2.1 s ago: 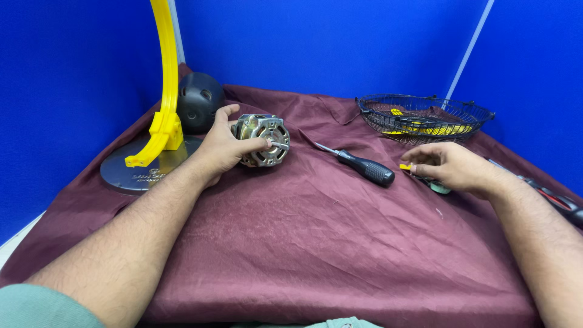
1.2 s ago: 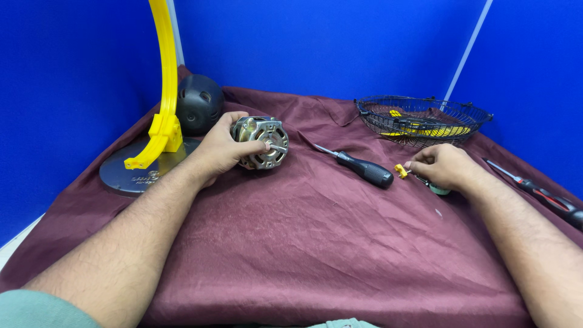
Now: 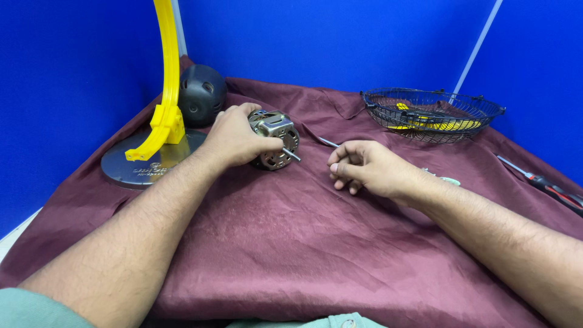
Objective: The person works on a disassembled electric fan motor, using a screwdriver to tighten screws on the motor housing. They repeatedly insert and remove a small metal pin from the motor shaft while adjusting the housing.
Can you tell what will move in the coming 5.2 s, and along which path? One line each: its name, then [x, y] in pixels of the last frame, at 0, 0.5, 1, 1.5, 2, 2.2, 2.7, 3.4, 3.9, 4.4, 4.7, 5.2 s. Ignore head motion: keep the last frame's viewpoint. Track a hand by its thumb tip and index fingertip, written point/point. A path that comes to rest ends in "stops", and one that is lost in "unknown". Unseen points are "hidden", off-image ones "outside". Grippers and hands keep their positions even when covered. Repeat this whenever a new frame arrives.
metal fan motor: [273, 140] [287, 131] [282, 139] [284, 139] [283, 139] [287, 141] stops
left hand: [277, 147]/[256, 112] [293, 144]/[259, 109] [297, 167]/[249, 122] [303, 171]/[253, 127] [301, 145]/[251, 113] [290, 132]/[275, 119] [301, 141]/[299, 136] [298, 135]/[290, 140] [304, 141]/[301, 132] [300, 130]/[296, 129] [305, 147]/[304, 130] [302, 138]/[296, 147]
right hand: [334, 168]/[331, 170] [316, 151]/[310, 152] [307, 146]/[304, 146] [316, 146]/[313, 146] [317, 139]/[311, 132] [317, 140]/[312, 136] [320, 138]/[310, 129] [312, 148]/[308, 139] [317, 144]/[314, 141] stops

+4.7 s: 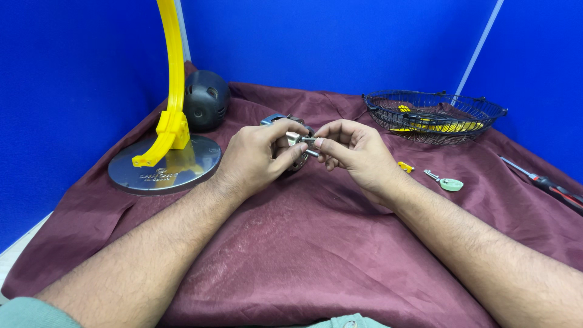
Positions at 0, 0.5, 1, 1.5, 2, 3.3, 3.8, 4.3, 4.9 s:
thin metal bolt: [309, 139] [308, 142] [309, 140] [308, 140] [309, 137] [283, 132] stops
left hand: [305, 148]/[304, 131] [302, 138]/[296, 147] [306, 149]/[303, 137] [303, 134]/[301, 144] [300, 135]/[295, 133] [262, 122]/[255, 123] [266, 123]/[265, 125] [264, 126]/[265, 125] [264, 129]/[264, 129]
right hand: [319, 142]/[314, 138] [317, 144]/[312, 139] [320, 141]/[314, 137] [319, 143]/[313, 137] [319, 142]/[315, 137] [293, 140]/[294, 133] [292, 136]/[293, 128] stops

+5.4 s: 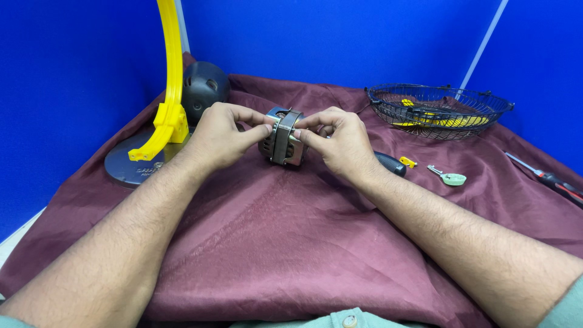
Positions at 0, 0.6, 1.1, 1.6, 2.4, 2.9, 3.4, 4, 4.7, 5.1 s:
left hand: [270, 129]/[271, 123] [271, 132]/[267, 127] [272, 130]/[269, 123] [272, 131]/[265, 125] [273, 134]/[268, 128] [275, 131]/[272, 129] [279, 141]/[274, 126] [279, 132]/[279, 123] stops
right hand: [299, 134]/[298, 125] [298, 135]/[298, 127] [298, 134]/[298, 128] [298, 134]/[298, 128] [299, 134]/[298, 127] [301, 133]/[299, 128] [301, 134]/[298, 128] [296, 132]/[298, 125] [309, 138]/[298, 126] [311, 138]/[300, 124]

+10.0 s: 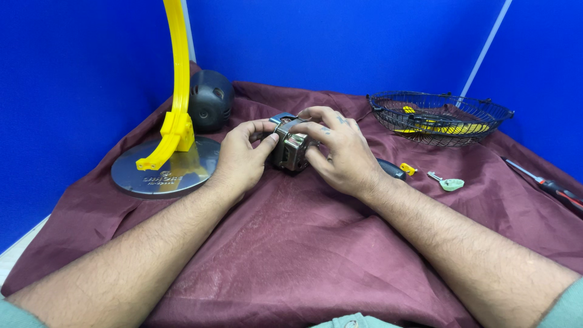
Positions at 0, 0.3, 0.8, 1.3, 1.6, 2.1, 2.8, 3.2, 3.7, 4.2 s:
right hand: [312, 149]/[293, 131] [310, 150]/[294, 129] [345, 123]/[343, 110] [317, 138]/[311, 124] [309, 153]/[291, 134] [309, 153]/[292, 135] [314, 157]/[284, 135] [313, 160]/[286, 136] stops

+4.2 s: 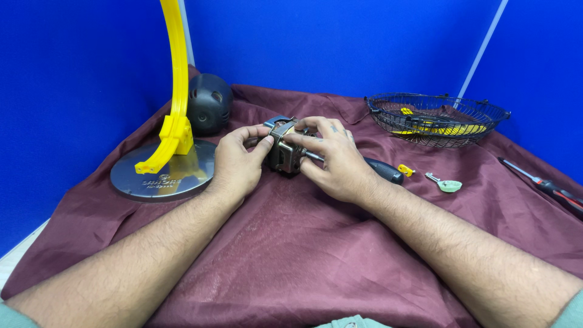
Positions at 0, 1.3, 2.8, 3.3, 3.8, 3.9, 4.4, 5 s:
black-handled screwdriver: [378, 169] [378, 169] [361, 137] [345, 160] [342, 170] [342, 169] [341, 169] [343, 162]
left hand: [270, 139]/[269, 132] [297, 158]/[289, 139] [262, 149]/[265, 130] stops
right hand: [307, 162]/[286, 138] [312, 152]/[305, 122] [394, 151]/[387, 138] [371, 178]/[367, 160] [362, 192]/[360, 172] [362, 189]/[358, 171] [359, 181]/[358, 180] [368, 175]/[366, 166]

